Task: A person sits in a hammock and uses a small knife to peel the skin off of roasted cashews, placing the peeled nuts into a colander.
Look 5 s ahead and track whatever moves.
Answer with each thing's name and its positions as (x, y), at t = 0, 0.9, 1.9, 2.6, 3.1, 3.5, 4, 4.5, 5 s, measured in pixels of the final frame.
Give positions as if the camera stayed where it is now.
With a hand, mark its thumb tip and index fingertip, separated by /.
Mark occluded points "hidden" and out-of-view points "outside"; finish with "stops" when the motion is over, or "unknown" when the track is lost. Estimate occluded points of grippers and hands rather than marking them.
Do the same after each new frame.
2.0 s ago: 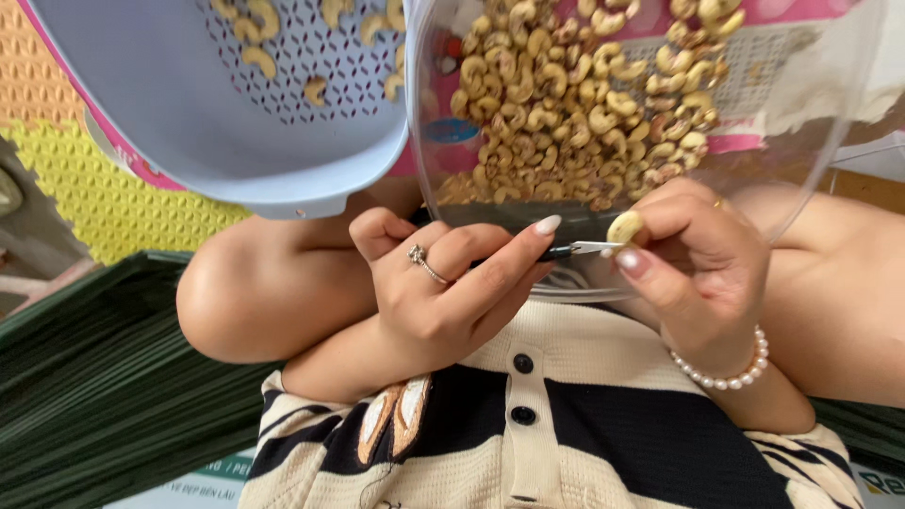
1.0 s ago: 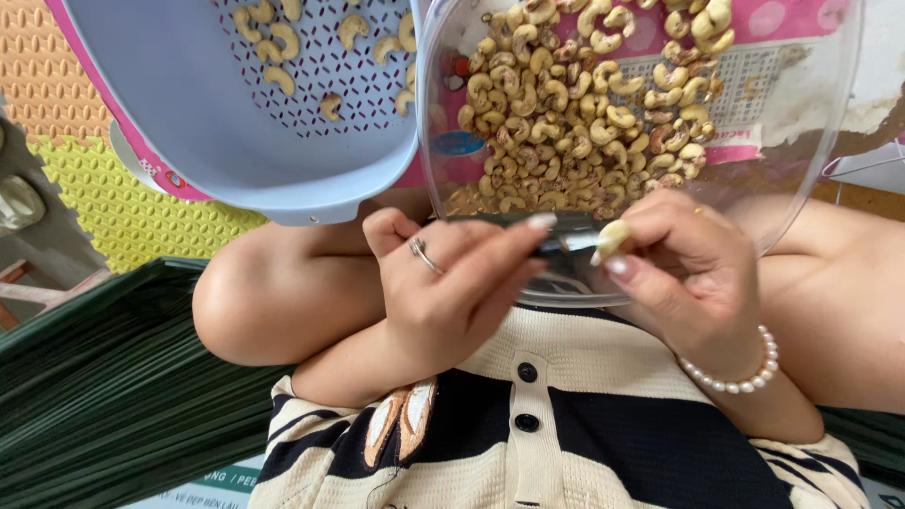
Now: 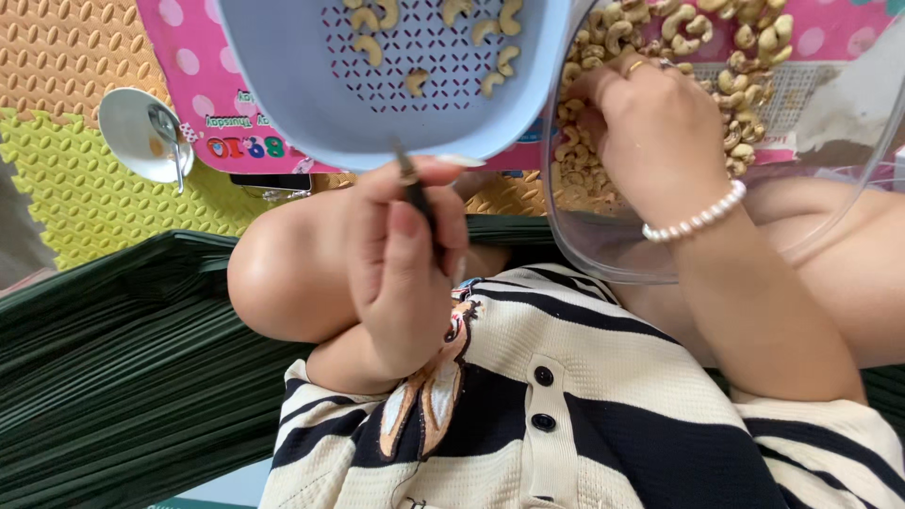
small black-handled knife: (416, 195) (567, 215) (585, 90) (565, 98) (565, 95) (575, 102) (585, 125) (605, 136) (637, 155)
cashew nut: hidden hidden hidden hidden hidden hidden hidden (689, 165) (751, 200)
left hand: (396, 219)/(444, 183) (548, 245)/(609, 229) (670, 127)/(664, 124) (635, 135)/(631, 125) (632, 130)/(629, 124) (646, 138)/(641, 126) (663, 166)/(657, 152) (696, 179)/(708, 163) (733, 211)/(740, 152)
right hand: (596, 113)/(590, 94) (606, 79)/(600, 70) outside outside (813, 299)/(749, 291) (823, 314)/(770, 306) (716, 378)/(638, 273) outside/(679, 205) (713, 250)/(747, 176)

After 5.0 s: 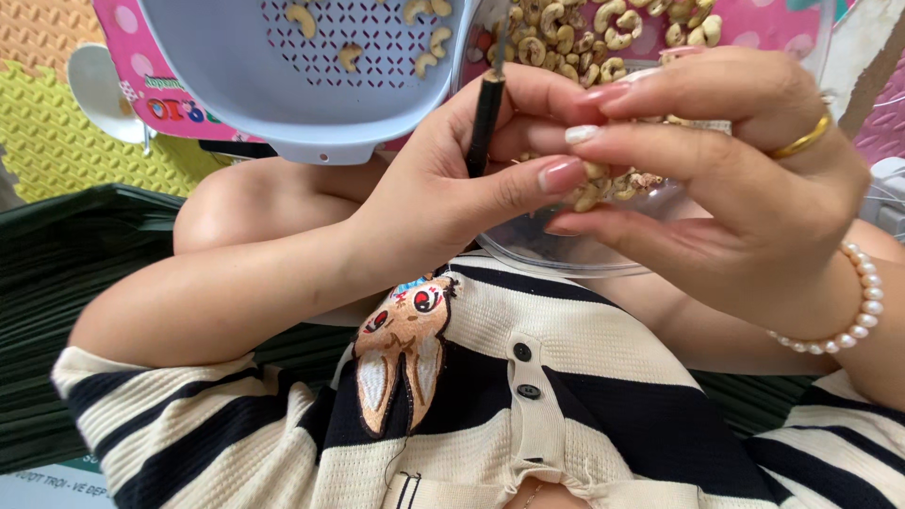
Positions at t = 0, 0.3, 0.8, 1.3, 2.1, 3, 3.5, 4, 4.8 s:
small black-handled knife: (485, 116) (541, 154) (629, 214) (616, 214) (575, 210) (575, 198) (568, 200) (572, 197) (571, 186)
cashew nut: (594, 170) (701, 159) (696, 212) (679, 220) (645, 219) (649, 215) (631, 208) (629, 206) (635, 194)
left hand: (568, 177)/(587, 120) (552, 164)/(586, 148) (622, 229)/(639, 201) (607, 221)/(609, 206) (535, 172)/(543, 196) (536, 175)/(551, 178) (516, 161)/(549, 176) (508, 152)/(534, 187) (514, 151)/(528, 185)
right hand: (564, 219)/(595, 145) (652, 210)/(727, 115) (653, 251)/(711, 177) (644, 240)/(691, 194) (623, 253)/(655, 187) (634, 265)/(651, 173) (613, 236)/(629, 175) (603, 234)/(629, 178) (607, 214)/(650, 154)

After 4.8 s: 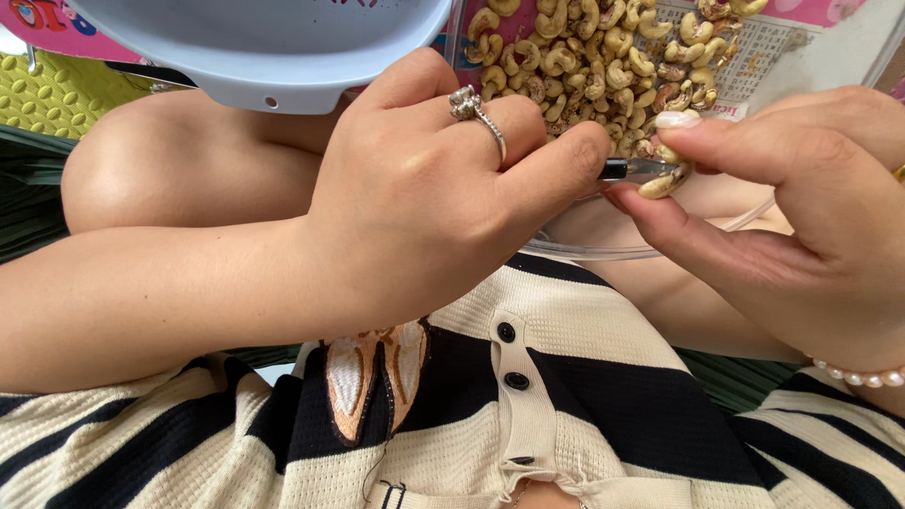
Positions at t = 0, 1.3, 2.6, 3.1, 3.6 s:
left hand: (540, 115)/(550, 163) (533, 122)/(551, 173) (561, 111)/(557, 151) (559, 107)/(560, 147) (597, 123)/(564, 138)
right hand: (626, 195)/(693, 126) (629, 193)/(686, 132) (642, 186)/(713, 104) (645, 185)/(692, 121) (633, 180)/(689, 155)

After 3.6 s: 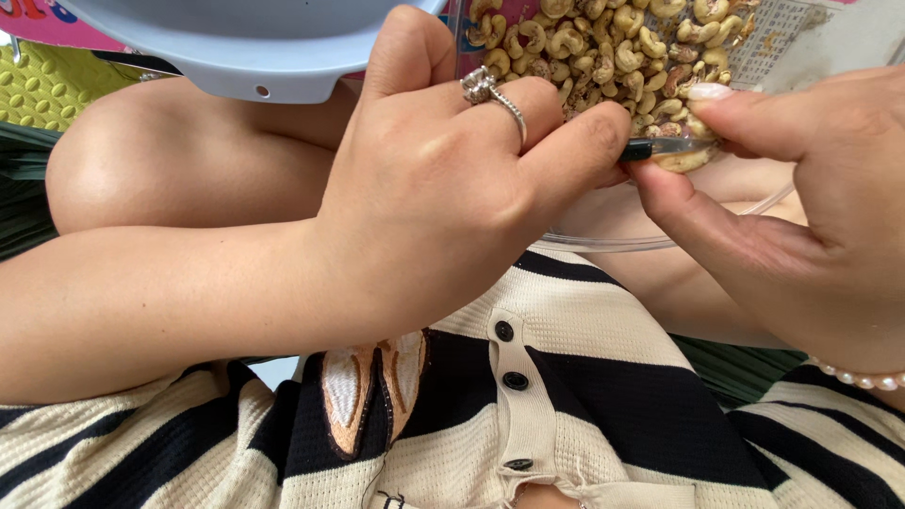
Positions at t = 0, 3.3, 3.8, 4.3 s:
small black-handled knife: (636, 148) hidden hidden (652, 169)
left hand: (617, 115)/(577, 131) outside/(83, 12) outside (682, 233)/(655, 137)

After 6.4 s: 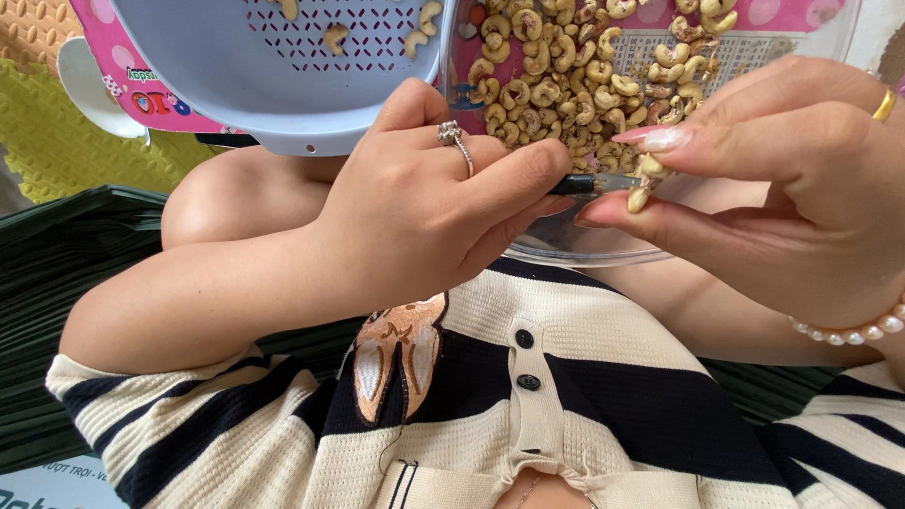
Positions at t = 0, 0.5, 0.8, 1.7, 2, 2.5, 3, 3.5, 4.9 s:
small black-handled knife: (575, 185) (572, 178) (572, 177) (562, 176) (557, 172) (566, 184) (563, 182) (564, 188) (559, 180)
cashew nut: (645, 182) (641, 178) (642, 178) (630, 175) (631, 165) (637, 168) (635, 185) stops
left hand: (555, 190)/(546, 165) (550, 165)/(543, 146) (557, 169)/(544, 137) (551, 168)/(542, 138) (556, 180)/(540, 132) (556, 193)/(547, 153) (560, 187)/(539, 145) (557, 194)/(538, 161) (566, 197)/(538, 139)
right hand: (600, 218)/(681, 144) (583, 223)/(643, 175) (602, 212)/(655, 135) (589, 213)/(641, 129) (603, 226)/(654, 120) (607, 228)/(658, 141) (608, 244)/(661, 142) (608, 240)/(652, 146) (601, 239)/(640, 148)

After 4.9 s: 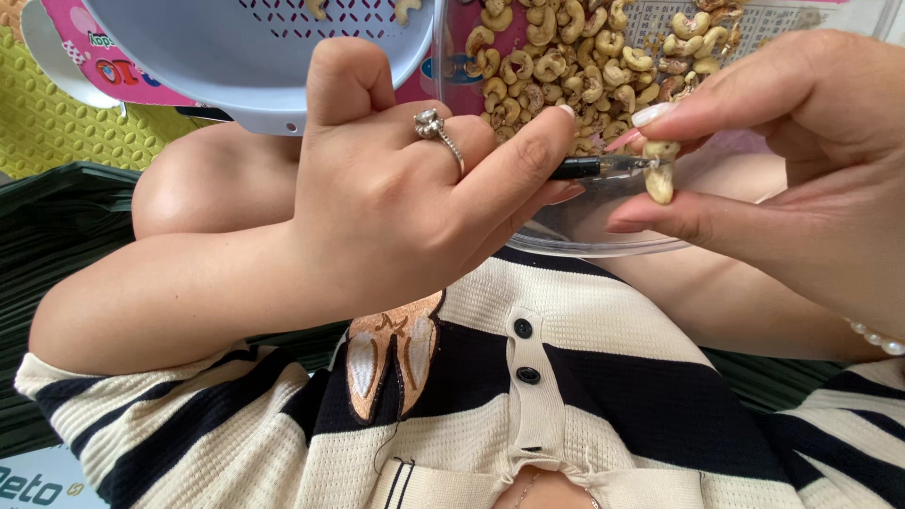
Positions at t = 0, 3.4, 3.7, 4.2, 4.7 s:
small black-handled knife: (578, 167) (551, 113) (644, 203) (670, 239) (655, 261)
cashew nut: hidden hidden (728, 178) (748, 230) (723, 245)
left hand: (586, 186)/(555, 118) (564, 179)/(542, 113) (630, 216)/(608, 179) (657, 259)/(619, 226) (649, 277)/(596, 242)

